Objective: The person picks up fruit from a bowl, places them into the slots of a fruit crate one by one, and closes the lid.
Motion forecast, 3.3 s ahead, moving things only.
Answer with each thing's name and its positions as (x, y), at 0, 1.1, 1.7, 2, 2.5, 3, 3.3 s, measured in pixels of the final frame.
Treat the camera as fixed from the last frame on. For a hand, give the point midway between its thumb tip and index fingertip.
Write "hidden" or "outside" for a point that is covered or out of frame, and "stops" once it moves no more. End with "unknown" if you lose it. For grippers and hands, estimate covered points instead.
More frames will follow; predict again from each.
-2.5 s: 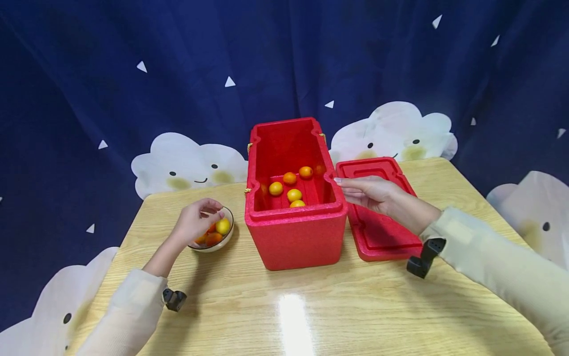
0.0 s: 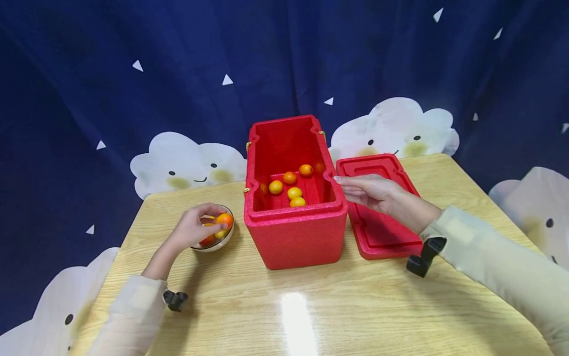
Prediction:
small orange-red fruit: (225, 221) (230, 211) (230, 191) (231, 181) (234, 162) (258, 133) (275, 119)
left hand: (230, 220) (234, 209) (234, 188) (235, 179) (237, 158) (262, 129) (278, 114)

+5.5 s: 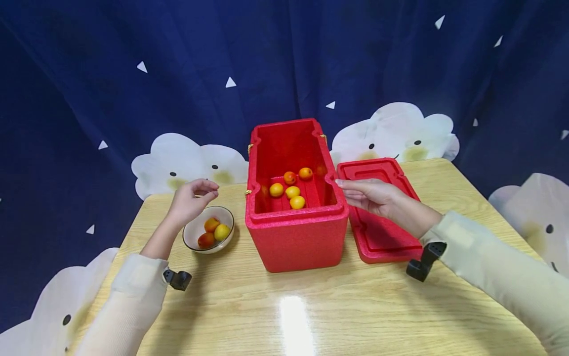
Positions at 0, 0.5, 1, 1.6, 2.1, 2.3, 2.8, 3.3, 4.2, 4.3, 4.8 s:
small yellow fruit: (221, 232) (221, 232) (221, 232) (221, 233) (219, 221) (218, 218) (217, 208) (218, 193) (234, 161) (238, 155) (260, 124)
left hand: (220, 191) (223, 227) (224, 232) (226, 233) (227, 221) (225, 218) (224, 207) (225, 192) (241, 160) (245, 155) (266, 122)

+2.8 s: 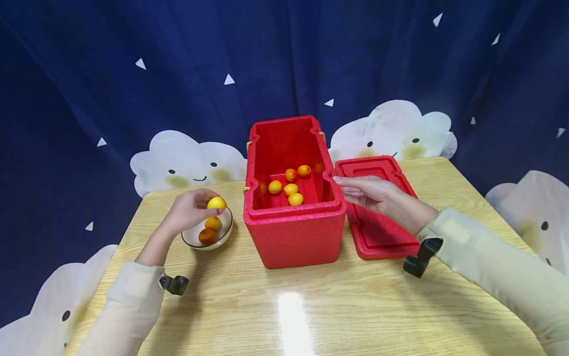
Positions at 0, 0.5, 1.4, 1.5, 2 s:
small yellow fruit: (216, 205) (217, 190) (233, 158) (237, 152) (258, 121)
left hand: (223, 204) (224, 190) (239, 158) (243, 152) (264, 120)

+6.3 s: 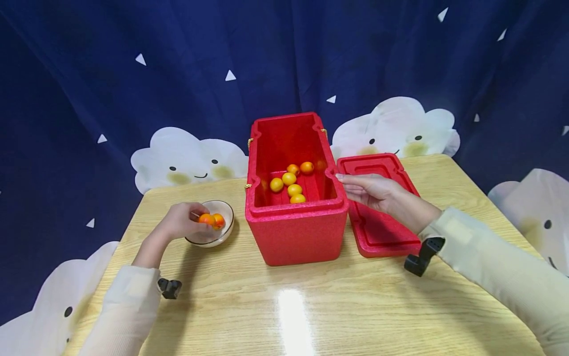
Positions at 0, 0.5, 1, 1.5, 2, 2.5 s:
small orange-red fruit: (206, 222) (212, 212) (218, 200) (226, 179) (233, 160) (255, 134)
left hand: (212, 221) (216, 211) (224, 199) (231, 179) (238, 158) (259, 134)

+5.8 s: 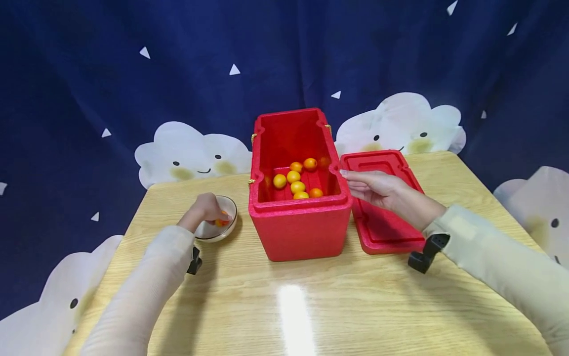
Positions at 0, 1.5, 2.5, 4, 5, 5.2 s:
small orange fruit with red blush: (221, 221) (221, 218) (218, 220) (225, 194) (241, 156) (248, 146)
left hand: (227, 218) (227, 217) (224, 218) (232, 192) (246, 154) (254, 144)

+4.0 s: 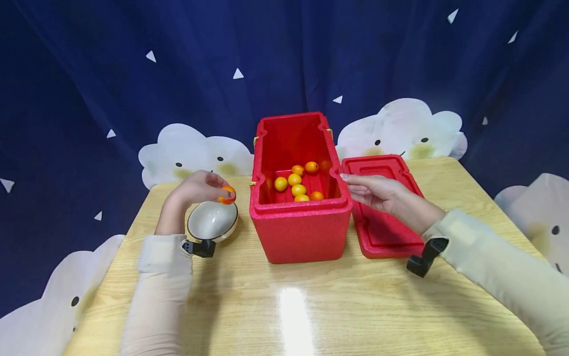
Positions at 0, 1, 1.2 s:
small orange fruit with red blush: (227, 195) (243, 158) (250, 148)
left hand: (234, 193) (248, 157) (256, 147)

